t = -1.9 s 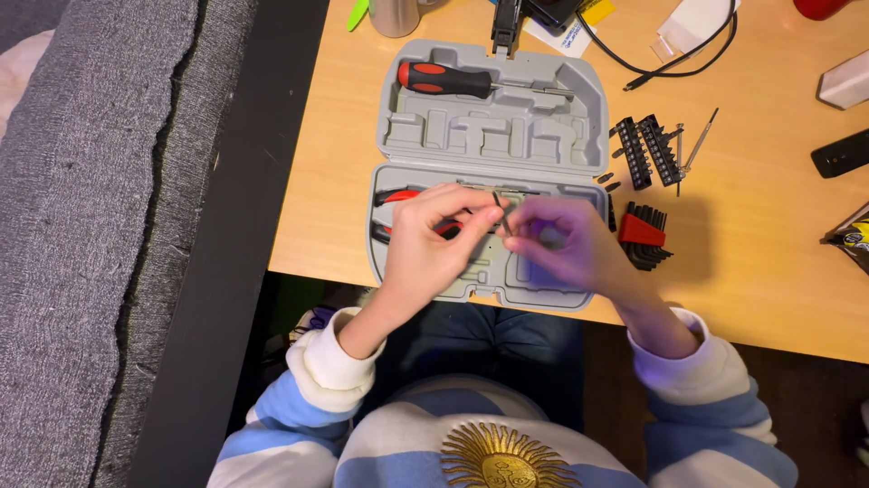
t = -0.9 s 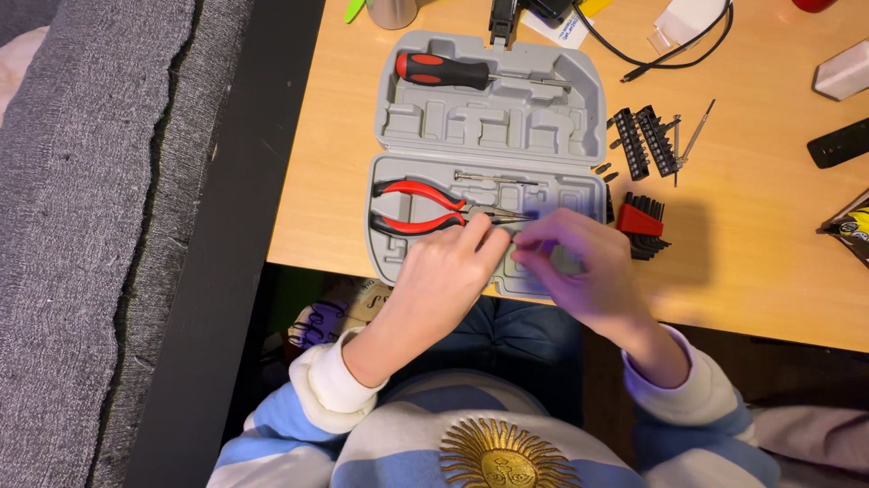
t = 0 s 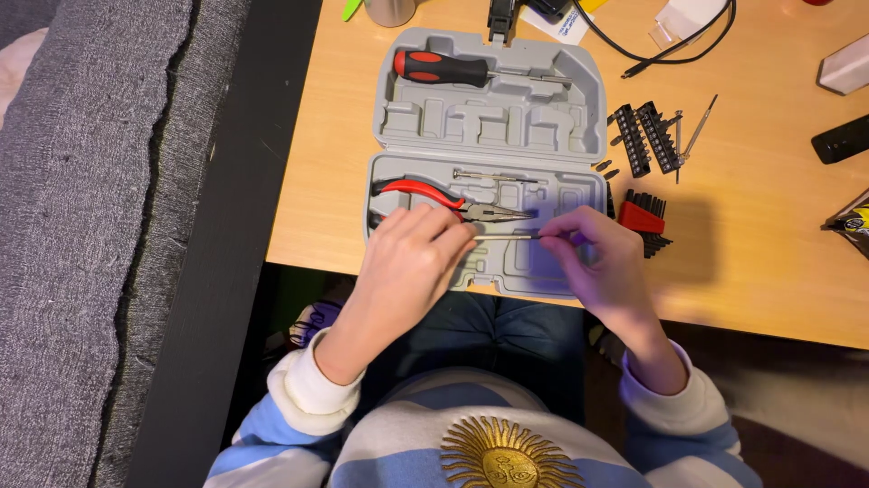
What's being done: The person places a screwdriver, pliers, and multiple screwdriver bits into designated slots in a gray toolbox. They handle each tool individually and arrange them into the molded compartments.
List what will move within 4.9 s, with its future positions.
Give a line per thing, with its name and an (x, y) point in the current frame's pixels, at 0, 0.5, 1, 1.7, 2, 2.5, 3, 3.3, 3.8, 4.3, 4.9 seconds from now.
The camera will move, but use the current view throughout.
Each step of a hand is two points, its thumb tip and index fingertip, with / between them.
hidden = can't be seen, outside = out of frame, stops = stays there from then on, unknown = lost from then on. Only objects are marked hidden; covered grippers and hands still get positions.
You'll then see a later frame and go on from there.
silver precision screwdriver: (500, 236) (496, 232) (494, 230) (492, 232) (491, 232) (490, 230) (489, 228) (491, 221) (531, 169) (547, 181) (477, 216)
left hand: (478, 235)/(470, 241) (464, 229)/(461, 237) (460, 226)/(462, 231) (457, 229)/(458, 235) (456, 228)/(457, 233) (456, 228)/(458, 226) (456, 227)/(456, 224) (450, 222)/(456, 217) (391, 196)/(395, 169) (383, 199)/(384, 179) (369, 205)/(377, 200)
right hand: (541, 236)/(543, 239) (538, 236)/(539, 234) (535, 232)/(538, 231) (530, 234)/(534, 233) (530, 233)/(533, 232) (528, 234)/(531, 233) (528, 232)/(531, 231) (534, 224)/(536, 224) (564, 165)/(572, 174) (592, 191)/(598, 189) (513, 211)/(521, 218)

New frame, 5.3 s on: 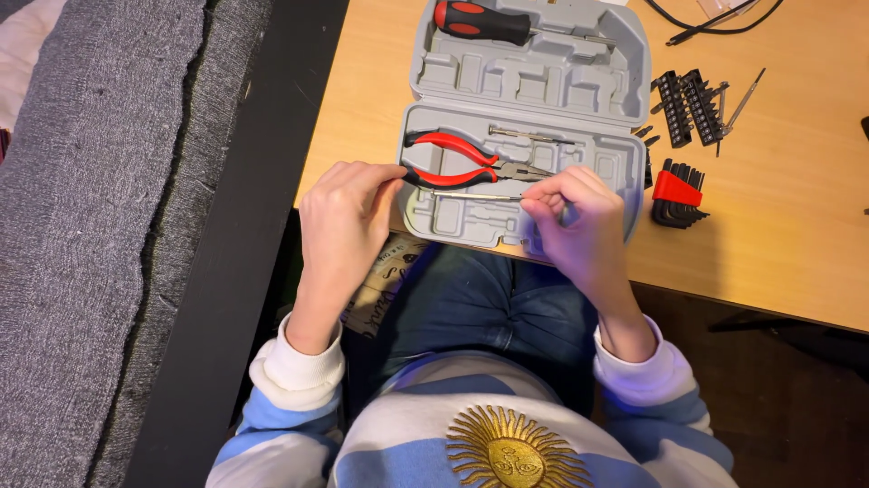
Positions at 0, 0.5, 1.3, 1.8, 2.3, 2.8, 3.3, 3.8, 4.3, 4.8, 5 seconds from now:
silver precision screwdriver: (478, 195) (467, 199) (460, 200) (463, 207) stops
left hand: (395, 182)/(404, 178) (429, 200)/(439, 193) (425, 197)/(435, 207) (440, 223)/(474, 209) (458, 233)/(471, 213) (472, 242)/(469, 213) (451, 57)/(456, 20) (463, 29)/outside (501, 34)/outside (501, 30)/outside (491, 37)/outside
right hand: (519, 193)/(526, 202) (507, 193)/(513, 201) (503, 203)/(503, 207) (511, 212)/(491, 210) (509, 225)/(485, 214) (511, 227)/(484, 215) (650, 66)/(654, 43) (632, 55)/(626, 37) (616, 45)/(621, 34) stops

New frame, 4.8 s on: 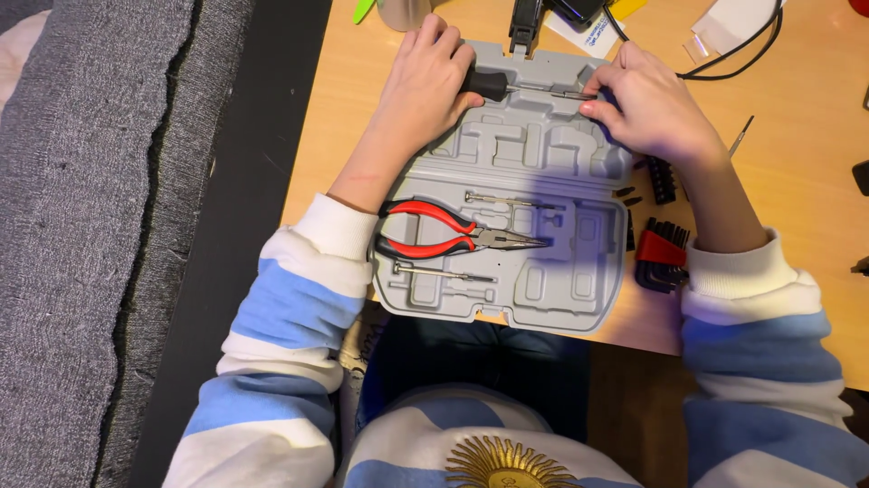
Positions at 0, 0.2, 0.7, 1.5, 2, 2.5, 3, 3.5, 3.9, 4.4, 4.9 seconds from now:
short silver precision screwdriver: (693, 172) (693, 172) (693, 172) (693, 172) (693, 172) (693, 172) (693, 172) (689, 176) (696, 155) (703, 165) (583, 178)
left hand: (481, 96)/(462, 61) (473, 102)/(461, 65) (416, 77)/(420, 65) (416, 96)/(416, 98) (461, 134)/(455, 133) (436, 167)/(430, 150) (450, 220)/(444, 204) (445, 218)/(444, 203) (433, 198)/(427, 202) (428, 202)/(425, 203) (478, 197)/(481, 174)
right hand: (588, 107)/(595, 96) (588, 108)/(594, 97) (601, 113)/(601, 94) (675, 114)/(654, 102) (614, 146)/(605, 142) (763, 158)/(764, 133) (718, 200)/(713, 185) (688, 169)/(699, 179) (707, 170)/(702, 185) (720, 164)/(719, 161) (580, 182)/(585, 171)

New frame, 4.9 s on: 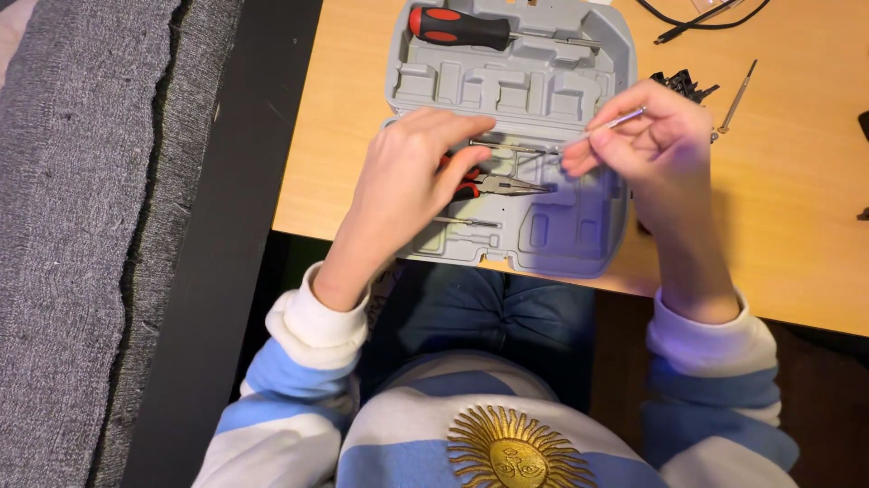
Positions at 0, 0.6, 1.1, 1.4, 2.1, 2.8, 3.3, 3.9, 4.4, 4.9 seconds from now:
short silver precision screwdriver: (597, 131) (533, 153) (525, 165) (522, 169) (518, 176) (533, 179) (535, 182) (538, 182) (535, 177) (517, 167)
left hand: (483, 152)/(487, 127) (481, 152)/(481, 159) (478, 158)/(480, 164) (479, 164)/(487, 178) (498, 207)/(501, 176) (505, 207)/(522, 179) (518, 214)/(529, 182) (517, 216)/(527, 182) (516, 226)/(518, 175) (434, 180)/(436, 166)
right hand: (592, 136)/(598, 124) (554, 160)/(551, 149) (555, 171)/(551, 168) (556, 174)/(549, 174) (554, 193)/(532, 184) (591, 188)/(558, 189) (585, 208)/(552, 194) (578, 199)/(545, 194) (574, 193)/(551, 189) (580, 189)/(563, 178)

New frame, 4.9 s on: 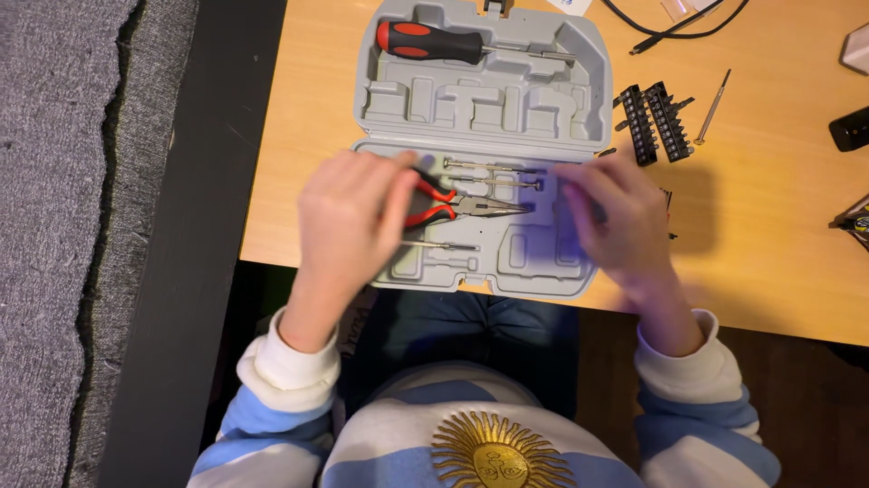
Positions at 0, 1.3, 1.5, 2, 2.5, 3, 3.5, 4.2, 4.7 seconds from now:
slim silver precision screwdriver: (713, 107) (712, 116) (747, 97) (510, 208) (482, 199) (446, 210) (432, 228) (462, 207) (444, 218)
left hand: (417, 177)/(419, 162) (445, 202)/(439, 209) (449, 187)/(446, 194) (501, 221)/(503, 190) (446, 200)/(448, 193) (415, 207)/(424, 196) (389, 217)/(389, 214) (460, 215)/(467, 212) (444, 216)/(435, 204)
right hand: (568, 184)/(551, 172) (714, 117)/(710, 113) (740, 93)/(741, 96) (517, 209)/(508, 206) (514, 209)/(522, 191) (493, 217)/(493, 217) (486, 233)/(488, 238) (485, 215)/(494, 193) (479, 224)/(484, 222)

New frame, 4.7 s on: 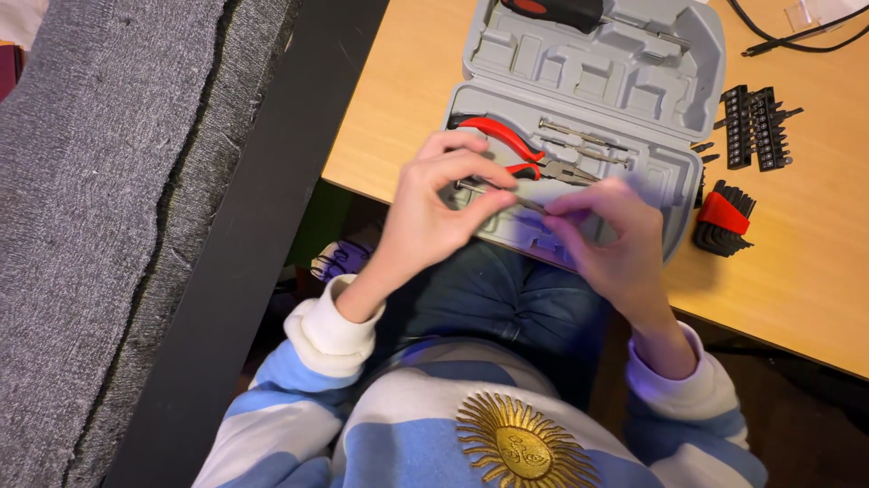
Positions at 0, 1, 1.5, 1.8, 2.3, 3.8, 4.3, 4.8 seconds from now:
slim silver precision screwdriver: (521, 202) (510, 212) (520, 215) (521, 219) (524, 220) (517, 214) stops
left hand: (516, 200)/(510, 186) (484, 220)/(490, 220) (494, 229)/(504, 208) (491, 231)/(511, 214) (493, 229)/(514, 215) (492, 208)/(494, 209) (495, 196)/(487, 219) (485, 201)/(489, 213)
right hand: (543, 215)/(551, 213) (546, 220)/(542, 226) (580, 240)/(545, 231) (584, 245)/(547, 230) (577, 238)/(554, 234) (580, 230)/(582, 221) (567, 233)/(563, 224) (566, 234)/(553, 233)

